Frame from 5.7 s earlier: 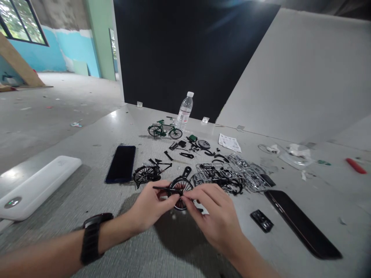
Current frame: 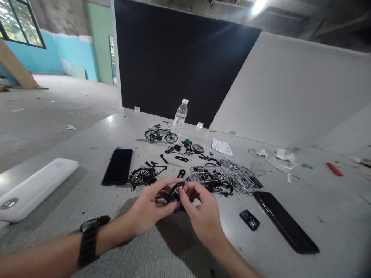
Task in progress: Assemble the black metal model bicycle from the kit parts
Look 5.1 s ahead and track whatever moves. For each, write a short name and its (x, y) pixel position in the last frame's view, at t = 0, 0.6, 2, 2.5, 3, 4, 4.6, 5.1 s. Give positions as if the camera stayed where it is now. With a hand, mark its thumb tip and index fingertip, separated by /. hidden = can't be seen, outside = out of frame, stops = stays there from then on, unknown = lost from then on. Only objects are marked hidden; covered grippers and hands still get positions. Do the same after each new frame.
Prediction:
model bicycle front wheel with black fork and fender: (179, 195) (178, 198) (188, 192) (180, 191) (177, 187) (181, 202) stops
left hand: (177, 203)/(181, 181) (178, 204)/(180, 184) (177, 195)/(172, 176) (175, 185)/(174, 175) (171, 182)/(171, 174) (181, 210)/(180, 188) (178, 198)/(176, 191) (178, 201)/(175, 194)
right hand: (181, 188)/(182, 196) (182, 189)/(182, 197) (187, 193)/(188, 193) (181, 199)/(180, 191) (185, 194)/(180, 190) (183, 197)/(180, 201) (184, 197)/(180, 202) (181, 195)/(179, 198)

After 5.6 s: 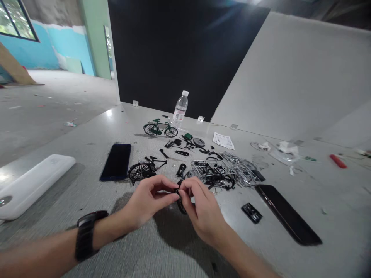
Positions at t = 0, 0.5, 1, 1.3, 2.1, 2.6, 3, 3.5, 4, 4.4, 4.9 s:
model bicycle front wheel with black fork and fender: (182, 198) (182, 194) (184, 190) (188, 189) (191, 186) stops
left hand: (179, 197)/(176, 191) (178, 194)/(176, 183) (177, 194)/(175, 187) (151, 147)/(156, 144) (133, 151)/(130, 146) (133, 151)/(131, 144) (117, 165)/(127, 141) (130, 153)/(126, 141) (133, 152)/(128, 147) (128, 152)/(127, 139) (118, 149)/(125, 139)
right hand: (183, 190)/(181, 196) (183, 190)/(180, 190) (182, 191)/(184, 173) (189, 187)/(193, 176) (190, 184)/(194, 172) (189, 183)/(193, 172) (189, 184)/(192, 172) stops

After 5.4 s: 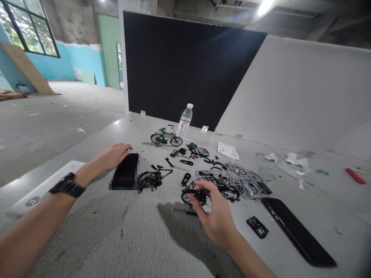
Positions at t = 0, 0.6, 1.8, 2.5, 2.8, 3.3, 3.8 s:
left hand: (130, 153)/(133, 150) (133, 157)/(134, 147) (130, 156)/(133, 154) (131, 156)/(132, 157) (133, 158)/(133, 156) (136, 162)/(133, 158) (136, 161)/(133, 156)

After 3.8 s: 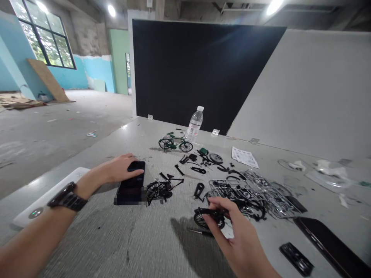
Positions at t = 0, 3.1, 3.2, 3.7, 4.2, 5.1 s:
model bicycle front wheel with black fork and fender: (209, 218) (194, 210) (194, 212) (199, 222) (203, 228) (204, 205)
left hand: (143, 169)/(140, 163) (202, 213)/(194, 210) (201, 214)/(194, 210) (198, 211)/(193, 213) (200, 214)/(196, 215) (199, 214)/(194, 216)
right hand: (209, 213)/(210, 201) (218, 202)/(217, 192) (214, 204)/(213, 191) (215, 217)/(213, 200) (224, 213)/(216, 201) (212, 222)/(211, 195)

